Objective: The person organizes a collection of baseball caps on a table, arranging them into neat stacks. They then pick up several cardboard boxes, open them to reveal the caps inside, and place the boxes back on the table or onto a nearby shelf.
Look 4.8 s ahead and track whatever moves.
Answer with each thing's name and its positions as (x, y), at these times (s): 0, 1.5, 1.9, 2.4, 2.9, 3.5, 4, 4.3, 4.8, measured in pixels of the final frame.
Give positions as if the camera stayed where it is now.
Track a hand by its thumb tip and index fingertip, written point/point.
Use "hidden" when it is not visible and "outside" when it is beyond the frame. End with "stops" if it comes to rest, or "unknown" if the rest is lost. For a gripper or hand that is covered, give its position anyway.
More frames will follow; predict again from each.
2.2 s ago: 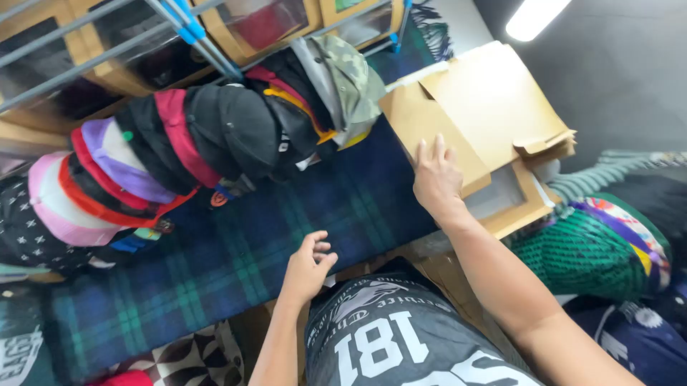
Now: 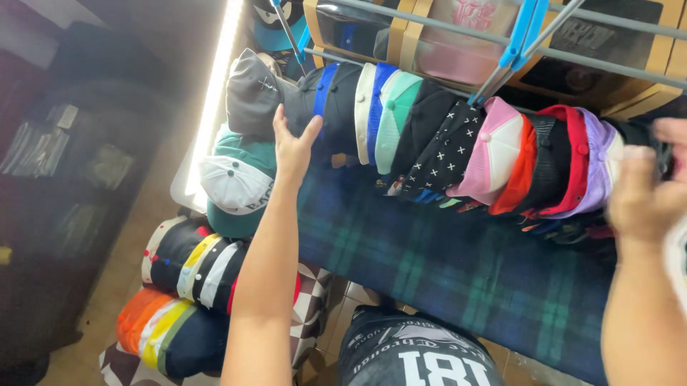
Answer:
stack of colorful caps: (456, 148) (447, 147) (441, 149) (433, 150) (432, 169) (376, 240) (363, 226) (363, 221) (369, 222)
left hand: (319, 117)/(279, 106) (340, 128)/(344, 108) (350, 138)/(348, 110) (345, 146)/(343, 119) (363, 184)/(368, 150) (322, 248)/(327, 238) (368, 283)/(363, 237) (378, 266)/(384, 231) (451, 287)/(446, 250)
right hand: (637, 142)/(658, 125) (563, 138)/(622, 123) (556, 146)/(564, 150) (573, 179)/(573, 158) (519, 213)/(536, 205) (445, 244)/(463, 237) (403, 259)/(448, 225) (408, 248)/(446, 222) (600, 240)/(623, 240)

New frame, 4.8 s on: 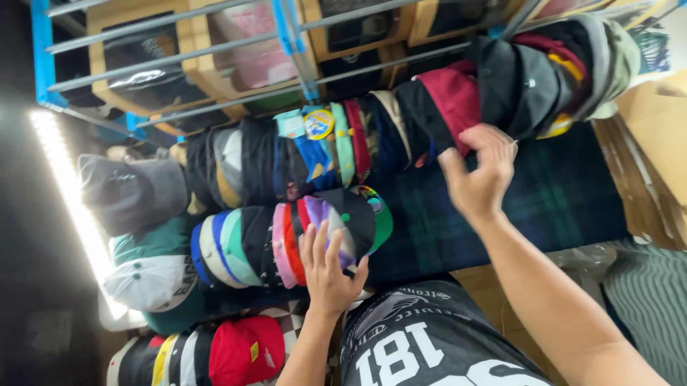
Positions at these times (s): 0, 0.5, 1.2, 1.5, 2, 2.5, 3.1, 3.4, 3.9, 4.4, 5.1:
stack of black, maroon and camouflage caps: (526, 91) (491, 98) (501, 111) (476, 190) (447, 210) (476, 198) (495, 194) (507, 198) (449, 213) (456, 204) (466, 197)
off-white baseball cap: hidden hidden hidden (613, 118) (613, 118) (613, 118) (613, 118) (613, 118) (613, 118) (572, 121) (550, 85)
left hand: (367, 257)/(340, 230) (466, 112)/(405, 114) (545, 133)/(533, 141) (505, 231)/(488, 238) (453, 229)/(435, 223) (504, 226)/(475, 187) (507, 191)/(461, 208) (544, 195)/(471, 177) (463, 185)/(418, 171) (510, 234)/(500, 189) (500, 227)/(491, 184)
right hand: (449, 148)/(461, 138) (597, 63)/(641, 5) (628, 119)/(626, 76) (608, 205)/(610, 158) (520, 234)/(532, 197) (601, 216)/(620, 179) (611, 208)/(621, 166) (639, 205)/(646, 166) (505, 239)/(513, 191) (554, 137)/(587, 126) (549, 215)/(570, 194)

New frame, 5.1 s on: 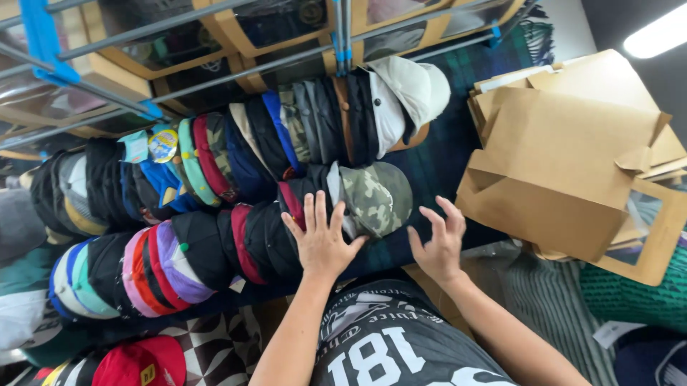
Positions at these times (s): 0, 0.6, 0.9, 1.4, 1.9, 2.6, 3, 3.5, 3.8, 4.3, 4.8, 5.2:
flattened cardboard box: (558, 169) (551, 171) (586, 161) (620, 116) (550, 119) stops
left hand: (359, 243)/(340, 202) (365, 238)/(343, 202) (365, 242)/(342, 207) (363, 242)/(342, 207) (364, 246)/(343, 205) (292, 261)/(310, 221) (295, 274)/(304, 232) (291, 278)/(289, 220) (149, 221)/(133, 216) outside outside outside
right hand: (409, 228)/(422, 207) (520, 223)/(518, 230) (546, 213)/(554, 219) (555, 144)/(549, 154) (494, 147)/(483, 149) (356, 215)/(364, 168) (327, 221)/(317, 185) (297, 207)/(313, 175) (283, 223)/(284, 205) (281, 246)/(283, 232) (246, 249)/(245, 238) (142, 271)/(130, 251)

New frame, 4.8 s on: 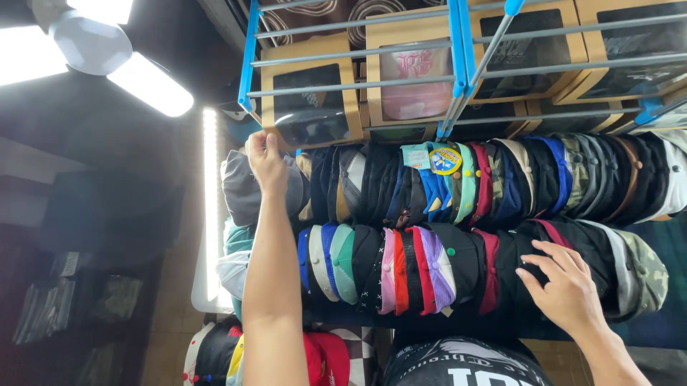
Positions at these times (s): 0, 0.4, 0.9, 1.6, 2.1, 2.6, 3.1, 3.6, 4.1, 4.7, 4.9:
windowed cardboard box for black cap: (311, 99) (333, 177) (559, 238) outside outside outside outside outside outside (626, 331) (562, 375)
black cap with white and orange logo: (310, 104) (330, 184) (579, 242) outside outside outside outside outside outside outside outside
left hand: (269, 137)/(272, 140) (281, 224)/(286, 230) (522, 293)/(486, 270) outside outside outside outside outside outside (579, 379)/(547, 352) outside
right hand: (522, 270)/(525, 259) (470, 261)/(471, 240) (633, 278)/(627, 240) outside outside outside outside outside outside outside outside

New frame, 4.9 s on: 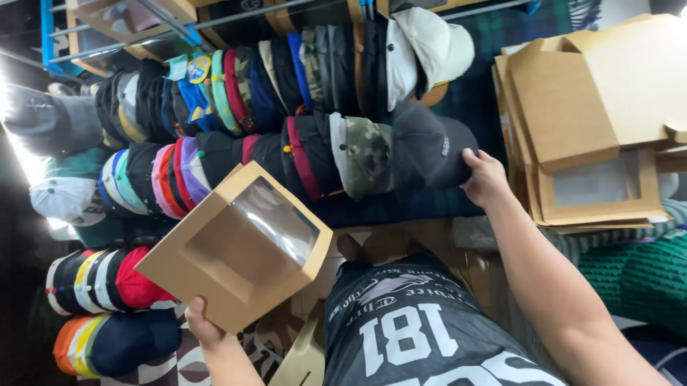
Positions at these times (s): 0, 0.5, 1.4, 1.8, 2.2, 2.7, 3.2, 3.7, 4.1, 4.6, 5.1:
windowed cardboard box for black cap: (238, 244) (321, 220) (452, 222) (448, 227) (434, 217) (442, 201) (430, 193) (424, 198) (452, 194) (446, 192) (466, 163)
black cap with white and orange logo: (432, 152) (384, 148) stops
left hand: (196, 299)/(197, 269) (243, 252)/(251, 221) (461, 219)/(460, 180) (466, 231)/(470, 190) (460, 207)/(475, 179) (468, 191)/(483, 180) (432, 143)/(441, 138) (403, 241)/(417, 207) (399, 201)/(386, 187) (418, 184)/(358, 115) (402, 143)/(382, 95)
right hand: (465, 148)/(462, 146) (427, 138)/(427, 124) (479, 222)/(510, 196) (479, 258)/(510, 224) (485, 265)/(513, 244) (485, 226)/(506, 218) (514, 242)/(493, 240) (483, 255)/(476, 222) (523, 204)/(554, 176) (548, 179)/(563, 135) (509, 197)/(515, 186)

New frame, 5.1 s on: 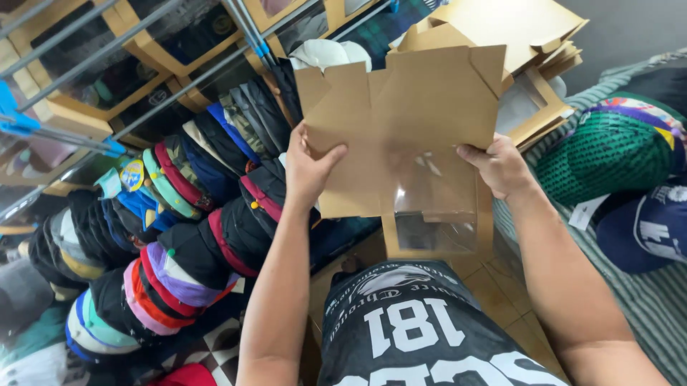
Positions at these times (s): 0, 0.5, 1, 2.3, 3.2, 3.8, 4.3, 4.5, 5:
windowed cardboard box for black cap: (408, 145) (452, 88) (505, 31) (474, 69) stops
windowed cardboard box with pink cap: hidden hidden hidden outside outside (7, 135) outside (108, 269) (444, 192)
left hand: (352, 147)/(314, 117) (341, 144)/(310, 117) (382, 186)/(368, 162) (85, 226)/(95, 219) outside outside outside (81, 368)/(100, 364) (429, 245)/(379, 219)
right hand: (456, 148)/(457, 137) (501, 123)/(502, 120) (476, 88)/(472, 55) (347, 170)/(341, 150) (319, 218)/(318, 198) (307, 225)/(306, 206) (245, 237)/(229, 218) (234, 283)/(195, 229) (516, 152)/(494, 151)

